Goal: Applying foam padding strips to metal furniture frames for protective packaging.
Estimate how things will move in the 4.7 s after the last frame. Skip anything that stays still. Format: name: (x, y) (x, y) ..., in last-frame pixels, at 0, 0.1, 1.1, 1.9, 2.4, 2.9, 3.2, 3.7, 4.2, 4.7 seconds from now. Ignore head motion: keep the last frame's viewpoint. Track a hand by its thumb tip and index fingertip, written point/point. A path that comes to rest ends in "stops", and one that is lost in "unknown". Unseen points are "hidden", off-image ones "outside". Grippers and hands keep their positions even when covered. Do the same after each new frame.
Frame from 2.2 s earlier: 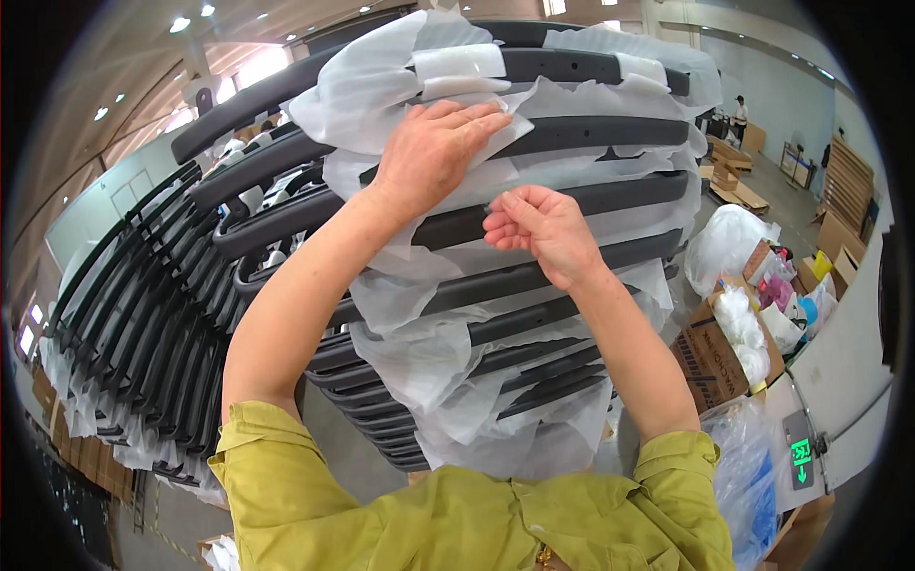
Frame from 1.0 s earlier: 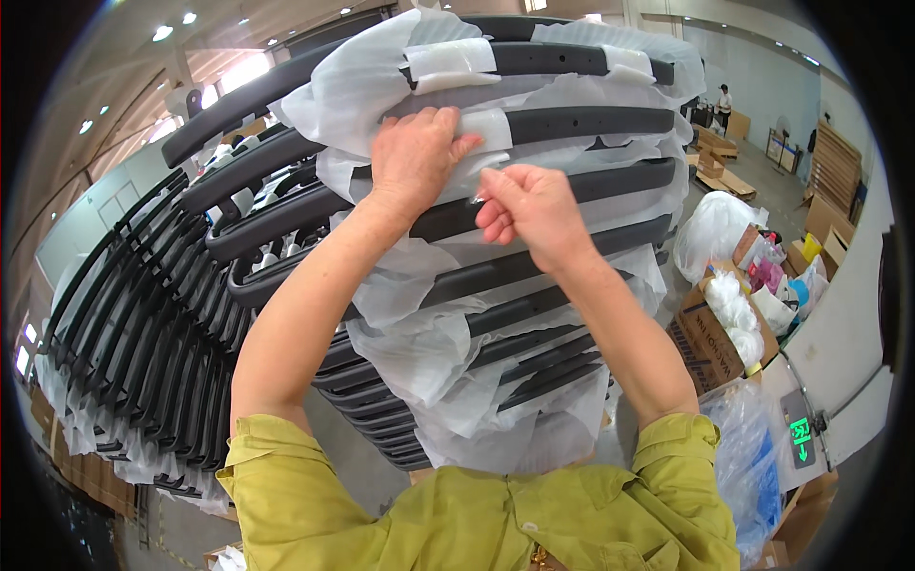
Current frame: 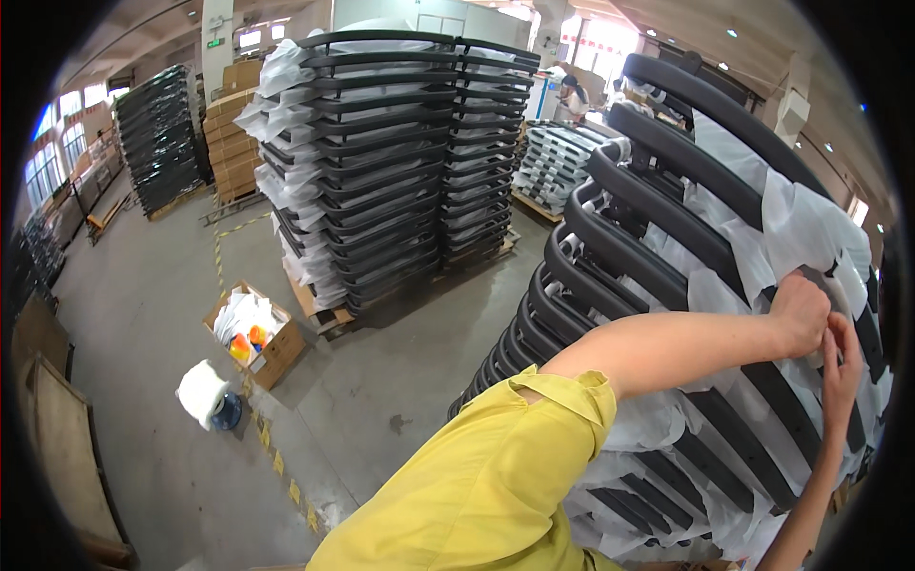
white foam padding strip: hidden hidden hidden outside outside outside outside outside outside (809, 461)
left hand: (818, 326)/(810, 322) (815, 315)/(811, 304) (793, 308)/(799, 258) unknown
right hand: (832, 328)/(832, 312) (824, 324)/(819, 322) (759, 490)/(749, 491) outside outside outside outside outside outside (819, 479)/(816, 474)

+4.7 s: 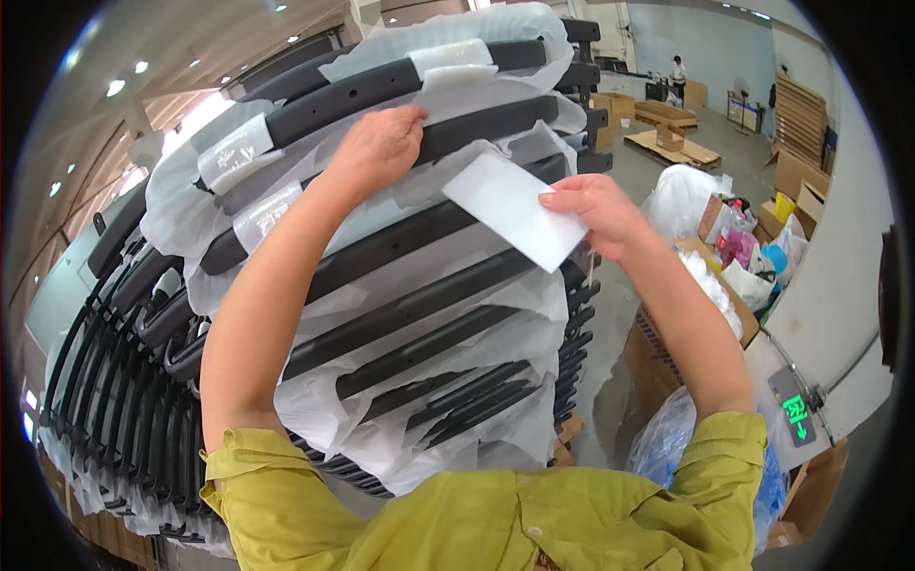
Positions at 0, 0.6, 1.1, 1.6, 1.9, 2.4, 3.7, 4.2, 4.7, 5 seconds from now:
white foam padding strip: (513, 208) (499, 209) (503, 197) (476, 190) (450, 183) (446, 189) (432, 183) (457, 134) (470, 119) (473, 129)
left hand: (416, 116)/(417, 109) (449, 163)/(431, 142) (430, 120)/(431, 134) (435, 131)/(429, 126) (422, 117)/(415, 120) (417, 122)/(413, 126) (432, 124)/(421, 122) (466, 127)/(454, 121) (457, 133)/(458, 118) (453, 147)/(465, 135)
right hand: (541, 200)/(537, 201) (525, 185)/(521, 185) (527, 179)/(524, 180) (487, 168)/(490, 170) (466, 167)/(457, 159) (460, 166)/(449, 154) (449, 178)/(446, 171) (471, 163)/(465, 163) (489, 177)/(492, 158) (496, 171)/(486, 164)

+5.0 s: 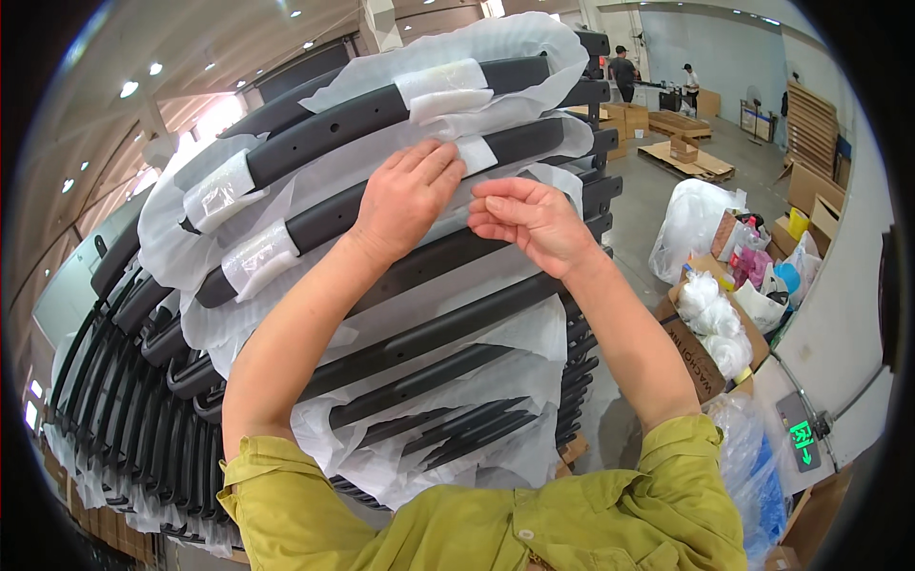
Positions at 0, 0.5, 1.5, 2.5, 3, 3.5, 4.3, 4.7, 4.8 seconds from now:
white foam padding strip: (470, 154) (459, 157) (457, 164) hidden hidden hidden (452, 165) stops
white foam padding strip: hidden hidden hidden hidden hidden outside (476, 477) (387, 368) (375, 352)
left hand: (447, 177)/(459, 164) (445, 163)/(442, 138) (428, 148)/(427, 141) (662, 369)/(663, 314) (656, 507)/(666, 492) (652, 537)/(668, 526) (379, 398)/(376, 378) (301, 281)/(305, 277) (314, 275)/(320, 278)
right hand: (492, 203)/(482, 194) (483, 202)/(483, 196) (457, 128)/(467, 132) outside unknown

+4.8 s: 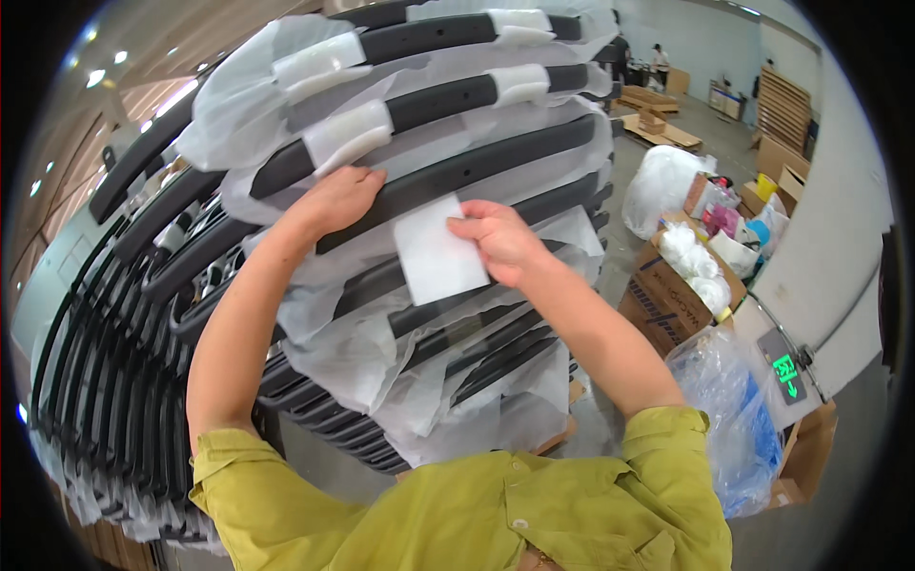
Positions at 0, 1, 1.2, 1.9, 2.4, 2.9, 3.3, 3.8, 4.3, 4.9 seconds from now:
white foam padding strip: (439, 250) (406, 183) (408, 196) (401, 189) stops
white foam padding strip: outside outside outside outside outside outside outside outside (763, 457) (642, 246)
left hand: (380, 172)/(374, 184) (374, 207)/(372, 196) (392, 232)/(385, 221) (396, 216)/(393, 174) (364, 175)/(373, 147) (430, 170)/(398, 146) (473, 169)/(462, 134) (704, 305)/(710, 260) (766, 466)/(782, 443) (612, 216)/(610, 187)
right hand: (448, 221)/(442, 214) (421, 233)/(424, 250) (422, 244)/(429, 266) (414, 169)/(402, 195) (509, 294)/(501, 307) (684, 520)/(676, 521) outside outside (761, 472)/(769, 451) (663, 255)/(654, 239)

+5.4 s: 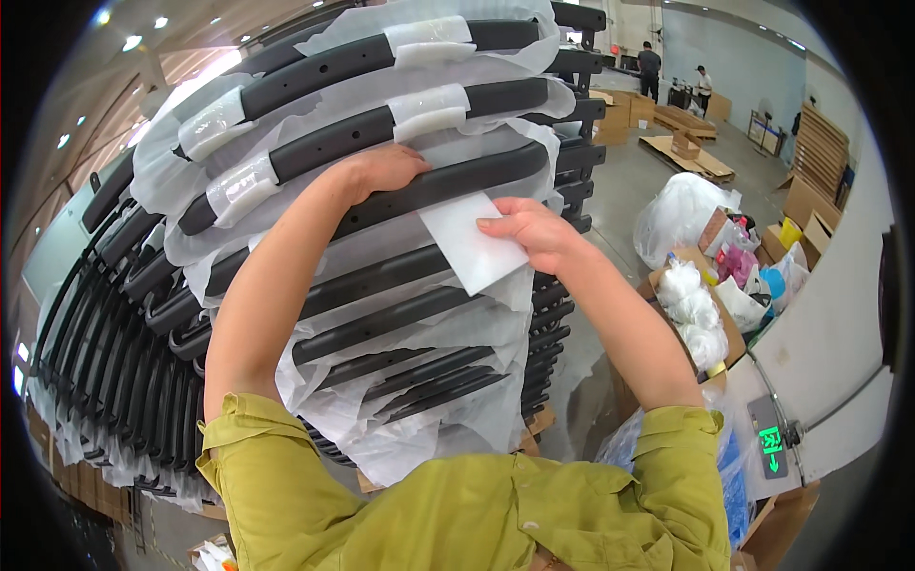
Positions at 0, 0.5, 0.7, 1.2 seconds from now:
white foam padding strip: (472, 241) (457, 231) (454, 228) (455, 181)
left hand: (431, 165)/(425, 175) (435, 160)/(425, 169) (439, 158)/(426, 161) (435, 212)/(441, 196)
right hand: (478, 223)/(469, 220) (476, 266)/(469, 264) (470, 270)/(467, 279) (459, 222)/(455, 246)

